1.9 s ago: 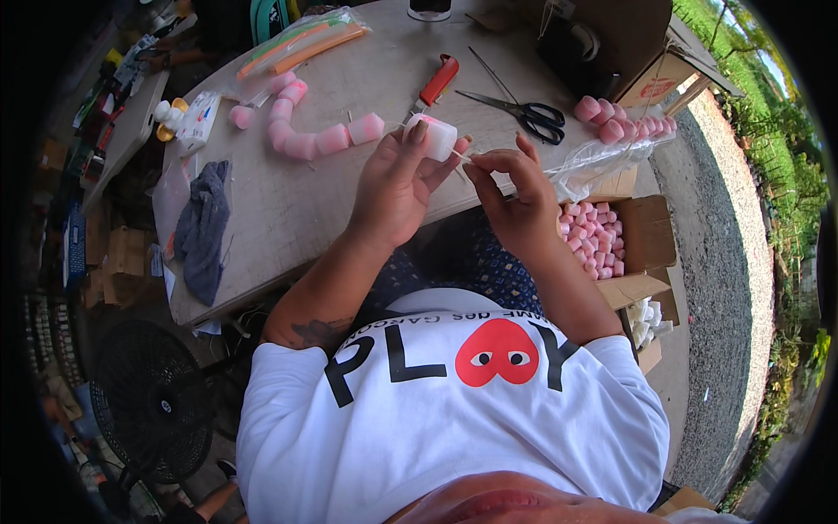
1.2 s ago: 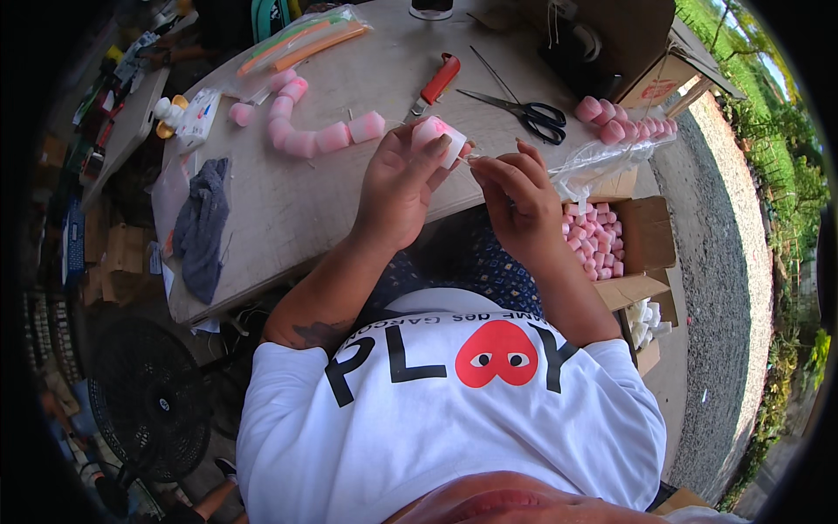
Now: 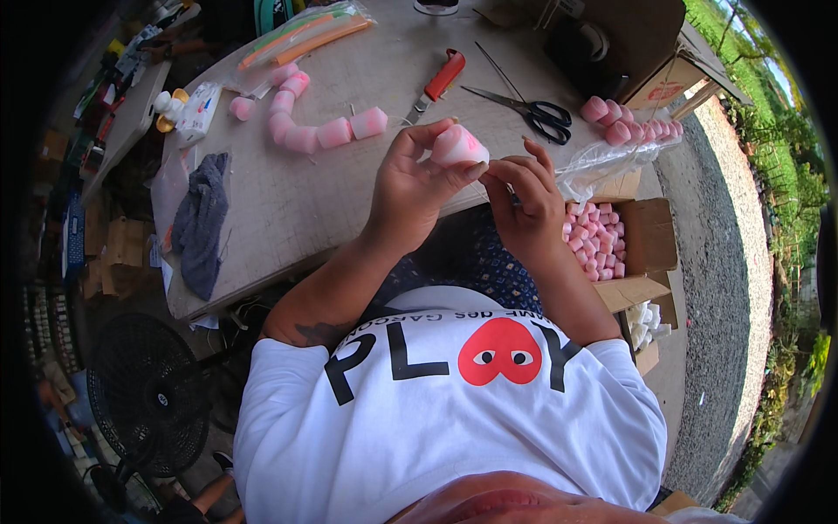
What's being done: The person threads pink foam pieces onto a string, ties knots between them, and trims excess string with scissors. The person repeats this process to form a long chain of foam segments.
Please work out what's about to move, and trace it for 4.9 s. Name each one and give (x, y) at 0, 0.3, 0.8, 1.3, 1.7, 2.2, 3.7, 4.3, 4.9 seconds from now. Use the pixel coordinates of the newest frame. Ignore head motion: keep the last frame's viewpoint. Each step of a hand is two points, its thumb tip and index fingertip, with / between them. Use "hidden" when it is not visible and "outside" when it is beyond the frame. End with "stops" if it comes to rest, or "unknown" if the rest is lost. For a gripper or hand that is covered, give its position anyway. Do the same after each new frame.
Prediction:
pink cylinder piece: (458, 148) (456, 150) (452, 148) (446, 147) (468, 191) (378, 138) (371, 150) stops
pink cylinder piece: hidden hidden hidden hidden hidden hidden (537, 107) (411, 169) (402, 179)
thin white string: (481, 161) (481, 162) (479, 164) (478, 189) (500, 191) (490, 184) (551, 172) (435, 175) (449, 180)
left hand: (473, 169)/(449, 127) (468, 163)/(449, 131) (455, 151)/(445, 132) (467, 174)/(451, 129) (473, 208)/(473, 163) (379, 155)/(383, 124) (536, 127)/(547, 93) (416, 184)/(422, 147) (410, 204)/(410, 153)
right hand: (482, 177)/(484, 169) (481, 177)/(485, 168) (483, 176)/(482, 166) (487, 177)/(489, 151) (526, 186)/(525, 179) (619, 222)/(605, 217) (555, 184)/(561, 179) (450, 190)/(450, 178) (466, 196)/(467, 185)

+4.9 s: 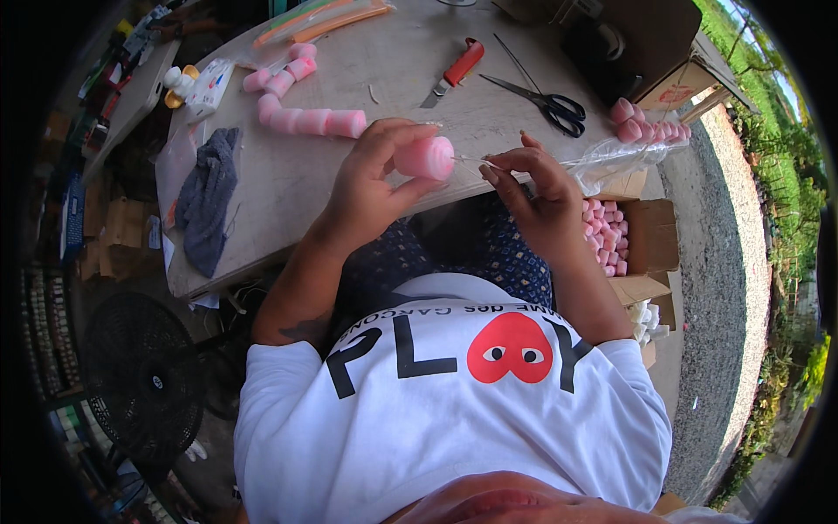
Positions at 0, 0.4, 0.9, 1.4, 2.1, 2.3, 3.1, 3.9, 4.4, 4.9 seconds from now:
pink cylinder piece: (424, 157) (444, 163) (463, 150) (472, 150) (447, 139) (443, 140) (462, 151) (461, 155) (454, 146) (458, 131)
red utility knife: (458, 68) (458, 68) (458, 68) (458, 68) (458, 68) (458, 68) (510, 185) (524, 152) (522, 109) (522, 109)
thin white string: (471, 161) (474, 161) (481, 180) (486, 197) (469, 196) (464, 198) (467, 205) (465, 205) (470, 200) (474, 166)
left hand: (429, 184)/(434, 131) (445, 192)/(427, 116) (466, 181)/(438, 99) (481, 178)/(459, 111) (459, 158)/(452, 121) (457, 160)/(449, 124) (462, 170)/(460, 132) (464, 178)/(459, 139) (464, 169)/(454, 125) (442, 133)/(459, 112)
right hand: (487, 178)/(490, 166) (484, 178)/(480, 165) (486, 176)/(494, 148) (485, 178)/(489, 167) (540, 110)/(545, 98) (501, 96)/(495, 77) (529, 203)/(521, 171) (536, 176)/(537, 146) (497, 152)/(499, 123) (479, 181)/(481, 169)

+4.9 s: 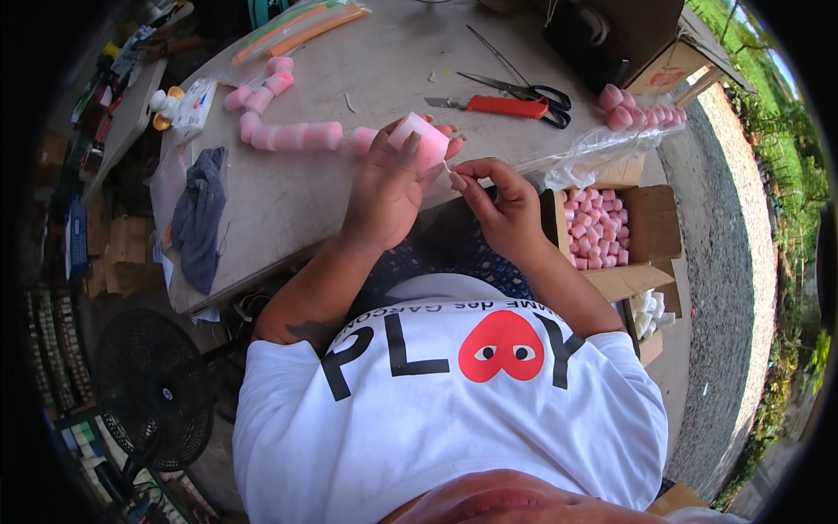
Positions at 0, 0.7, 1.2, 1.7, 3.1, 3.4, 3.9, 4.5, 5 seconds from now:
pink cylinder piece: (419, 140) (427, 146) (439, 153) (448, 149) (412, 129) stops
thin white string: (449, 170) (460, 169) (462, 203) (498, 157) (490, 158) (502, 162) (485, 161) (460, 176) (450, 168)
left hand: (409, 142)/(428, 117) (418, 149)/(433, 122) (459, 173)/(448, 129) (449, 166)/(454, 129) (478, 159)/(498, 147) (489, 171)/(496, 163) (478, 167)/(475, 162) (455, 163)/(456, 159) (440, 165)/(447, 170)
right hand: (456, 184)/(457, 173) (459, 177)/(465, 166) (478, 176)/(477, 160) (552, 161)/(543, 158) (503, 174)/(493, 165) (511, 170)/(505, 164) (490, 178)/(492, 169) (465, 182)/(460, 174) (458, 184)/(459, 173)

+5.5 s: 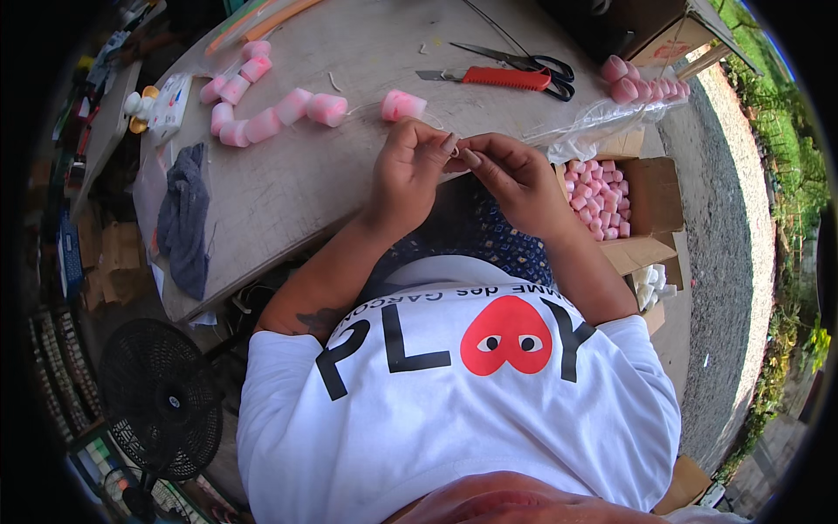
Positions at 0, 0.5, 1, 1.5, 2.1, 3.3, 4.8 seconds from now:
pink cylinder piece: (403, 106) (403, 106) (403, 106) (403, 106) (404, 75) (389, 117) (416, 126)
black-handled scissors: (525, 64) (525, 64) (525, 64) (525, 64) (525, 64) (527, 65) (653, 92)
thin white string: (454, 151) (457, 153) (449, 142) (456, 169) (441, 98) (420, 103) hidden
left hand: (449, 142)/(448, 143) (451, 141)/(443, 148) (447, 143)/(443, 146) (437, 172)/(438, 167) (415, 103)/(412, 56) (426, 128)/(407, 101) (435, 124)/(417, 98)
right hand: (466, 158)/(452, 156) (464, 161)/(462, 150) (462, 166)/(458, 139) (477, 189)/(475, 176) (472, 119)/(467, 81) (550, 77)/(545, 65) (546, 128)/(557, 68)

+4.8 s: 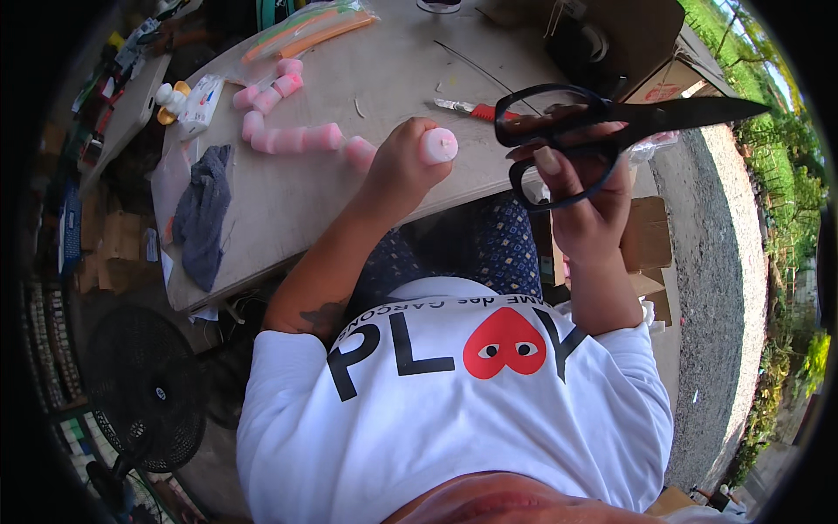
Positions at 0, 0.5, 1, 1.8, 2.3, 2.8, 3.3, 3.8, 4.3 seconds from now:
pink cylinder piece: (437, 145) (438, 139) (390, 101) (490, 113) (505, 72) stops
pink cylinder piece: (245, 97) (245, 97) (245, 97) (245, 97) (245, 97) (245, 97) (271, 127) (270, 177) (320, 238)
chain of strung pink pieces: (255, 131) (255, 131) (255, 131) (255, 131) (274, 141) (419, 62) stops
black-handled scissors: (626, 122) (650, 141) (469, 203) (521, 102) (420, 123) (437, 82) (405, 98) (444, 212) (445, 231)
thin white string: hidden hidden (419, 114) (427, 103) (431, 97) (365, 107) (304, 122) (348, 161) (380, 194)
left hand: (450, 148)/(437, 124) (450, 155)/(437, 124) (372, 81)/(403, 82) (491, 121)/(477, 92) (275, 113)/(255, 102) (274, 94)/(271, 79) (312, 137)/(312, 132) (361, 196)/(332, 148) (387, 236)/(392, 172)
right hand: (543, 151)/(554, 105) (547, 147)/(568, 103) (504, 242)/(458, 247) (506, 116)/(521, 114) (434, 161)/(444, 124) (443, 109)/(454, 82) (426, 108)/(431, 88) (462, 240)/(469, 249) (458, 251)/(469, 257)

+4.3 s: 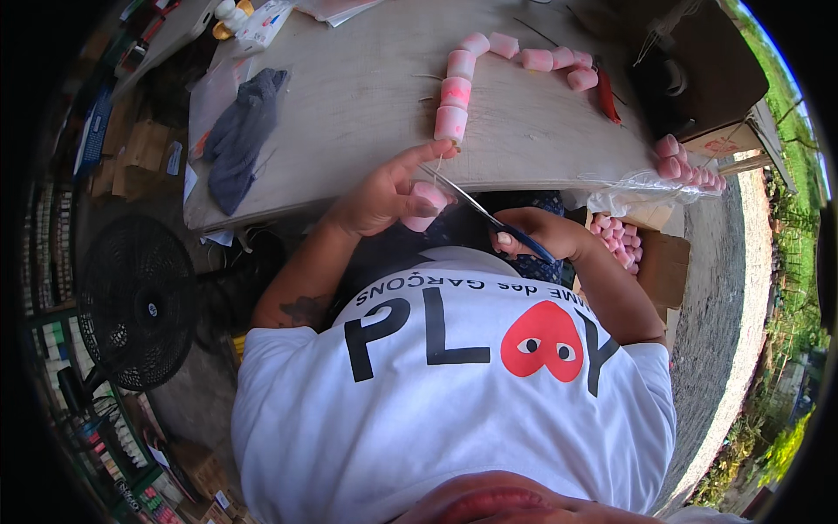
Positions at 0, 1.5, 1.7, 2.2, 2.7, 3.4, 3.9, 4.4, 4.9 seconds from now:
pink cylinder piece: (423, 206) (548, 240) hidden hidden hidden hidden hidden hidden hidden
chain of strung pink pieces: (501, 45) (501, 45) (501, 45) (504, 46) (512, 48) (434, 78) (455, 43) (442, 39) (456, 58)
black-handled scissors: (490, 219) (732, 275) (742, 283) (583, 142) (587, 136) stops
thin white string: (437, 165) (435, 166) (435, 166) (435, 166) hidden hidden (521, 68) (559, 180) (533, 177)
left hand: (433, 208)/(449, 146) (559, 221)/(554, 213) (635, 252)/(629, 216) (420, 120)/(454, 114) (459, 120)/(495, 107) (471, 20)/(472, 1) (509, 132)/(525, 83) (493, 139)/(517, 119) (528, 178)/(519, 176)
right hand: (495, 242)/(501, 249) (689, 266)/(692, 222) (710, 279)/(701, 232) (587, 159)/(600, 141) (496, 184)/(481, 158) (480, 200)/(474, 183) (528, 76)/(528, 68) (569, 181)/(570, 169) (535, 189)/(540, 171)

